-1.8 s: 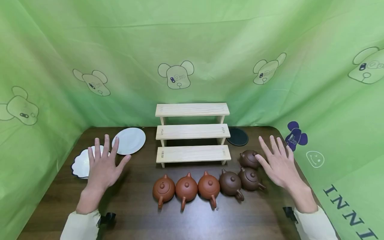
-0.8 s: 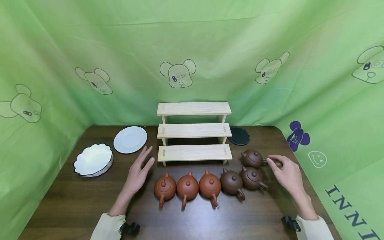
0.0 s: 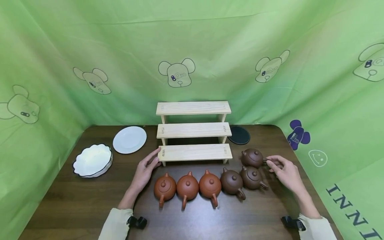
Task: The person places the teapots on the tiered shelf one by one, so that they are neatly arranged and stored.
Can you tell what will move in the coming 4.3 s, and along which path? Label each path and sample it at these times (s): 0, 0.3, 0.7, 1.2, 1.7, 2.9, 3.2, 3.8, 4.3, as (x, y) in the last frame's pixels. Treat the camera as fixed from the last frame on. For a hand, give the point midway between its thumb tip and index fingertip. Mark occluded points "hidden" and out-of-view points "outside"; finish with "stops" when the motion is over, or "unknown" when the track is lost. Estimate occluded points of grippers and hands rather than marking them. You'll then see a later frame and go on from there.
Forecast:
dark brown clay teapot: (252, 158) (254, 157) (254, 157) (254, 158) (254, 158) (258, 144) (249, 139) (231, 131) (215, 123)
right hand: (271, 162) (271, 165) (270, 167) (270, 168) (269, 168) (269, 156) (260, 152) (238, 142) (219, 133)

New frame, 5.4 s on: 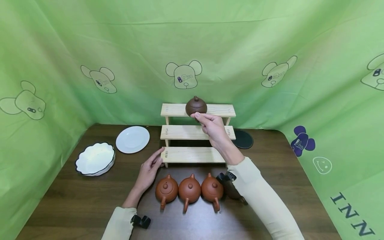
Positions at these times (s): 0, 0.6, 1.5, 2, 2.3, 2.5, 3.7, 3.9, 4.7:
dark brown clay teapot: (196, 107) (189, 105) stops
right hand: (195, 114) (187, 112) (186, 111) (188, 111) (192, 111) (195, 112) (207, 131) (212, 133) (238, 149)

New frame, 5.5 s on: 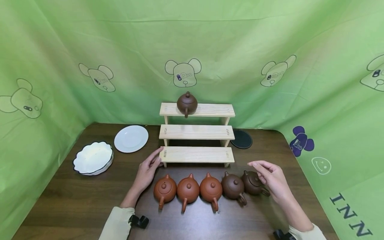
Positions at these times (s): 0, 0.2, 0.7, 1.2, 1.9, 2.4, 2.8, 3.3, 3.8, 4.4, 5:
dark brown clay teapot: (253, 183) (253, 183) (253, 183) (253, 183) (253, 183) (253, 184) (254, 184) (253, 180) (253, 172) (254, 162) (249, 152)
right hand: (254, 165) (258, 168) (267, 176) (272, 187) (268, 197) (267, 199) (266, 199) (266, 196) (263, 185) (263, 174) (257, 165)

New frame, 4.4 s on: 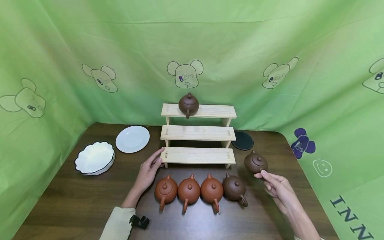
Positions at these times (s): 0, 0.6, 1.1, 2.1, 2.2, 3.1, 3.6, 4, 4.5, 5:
dark brown clay teapot: (256, 163) (250, 154) (244, 148) (232, 130) (231, 128) (220, 112) (216, 109) (215, 106) stops
right hand: (264, 176) (258, 166) (251, 160) (238, 138) (236, 136) (223, 117) (217, 114) (216, 111) stops

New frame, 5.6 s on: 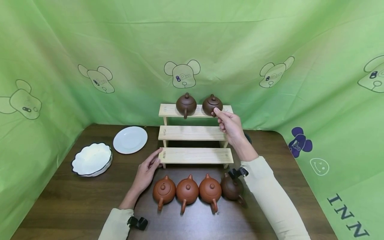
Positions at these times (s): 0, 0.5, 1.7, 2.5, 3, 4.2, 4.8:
right hand: (218, 112) (224, 112) (233, 131) (238, 149) (242, 164) (248, 198) (242, 205)

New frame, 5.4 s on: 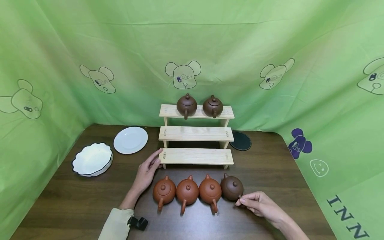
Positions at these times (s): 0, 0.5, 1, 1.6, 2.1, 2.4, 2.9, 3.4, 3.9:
dark brown clay teapot: (232, 189) (232, 188) (234, 183) (234, 168) (230, 160) (223, 154) (208, 145) (194, 139) (186, 135)
right hand: (242, 206) (242, 205) (244, 199) (242, 184) (235, 174) (226, 168) (208, 157) (193, 149) (183, 145)

